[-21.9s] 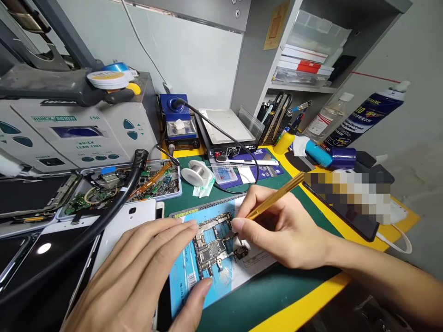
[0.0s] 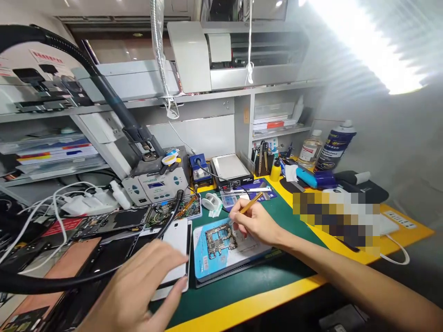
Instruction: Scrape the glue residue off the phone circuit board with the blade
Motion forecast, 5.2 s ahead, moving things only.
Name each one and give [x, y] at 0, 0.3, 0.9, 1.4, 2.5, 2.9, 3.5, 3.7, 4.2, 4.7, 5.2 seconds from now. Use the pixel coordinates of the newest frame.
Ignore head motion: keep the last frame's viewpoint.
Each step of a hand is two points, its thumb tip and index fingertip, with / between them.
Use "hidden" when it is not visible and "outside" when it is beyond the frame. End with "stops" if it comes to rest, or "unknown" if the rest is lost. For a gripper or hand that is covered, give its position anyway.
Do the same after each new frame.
gold-handled scraper blade: [247, 207] [247, 210] [246, 211] [244, 212] stops
left hand: [182, 277]/[193, 252] [211, 259]/[214, 230] [207, 251]/[209, 229] [206, 251]/[209, 230] [206, 251]/[208, 232] [207, 252]/[209, 231] [207, 251]/[209, 231] [207, 251]/[208, 232] [214, 261]/[211, 232] [208, 250]/[209, 231] [208, 250]/[209, 231]
right hand: [222, 212]/[233, 220] [227, 227]/[236, 224] [230, 226]/[234, 224] [223, 230]/[232, 227] [225, 228]/[234, 226] [228, 230]/[233, 227] [219, 229]/[231, 228] [219, 229]/[232, 227] [218, 225]/[230, 225] [219, 225]/[230, 223] [224, 229]/[231, 225]

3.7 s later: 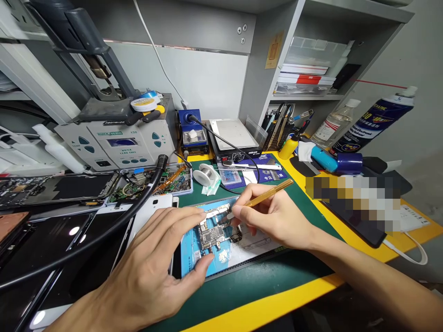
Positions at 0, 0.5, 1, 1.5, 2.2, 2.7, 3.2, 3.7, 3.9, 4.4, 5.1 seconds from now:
gold-handled scraper blade: [260, 198] [256, 197] [256, 196] [258, 197] [264, 191] [261, 199] [261, 198] [262, 198] [262, 198] [261, 207] [262, 205]
left hand: [200, 244]/[204, 220] [209, 256]/[207, 220] [201, 243]/[205, 219] stops
right hand: [223, 219]/[240, 216] [222, 214]/[238, 212] [223, 213]/[238, 210] [230, 219]/[240, 214] [242, 207]/[250, 208] [235, 221]/[241, 215] [236, 221]/[243, 215] [237, 222]/[244, 216] [237, 221]/[244, 216] [238, 234]/[244, 228] [235, 232]/[243, 226]

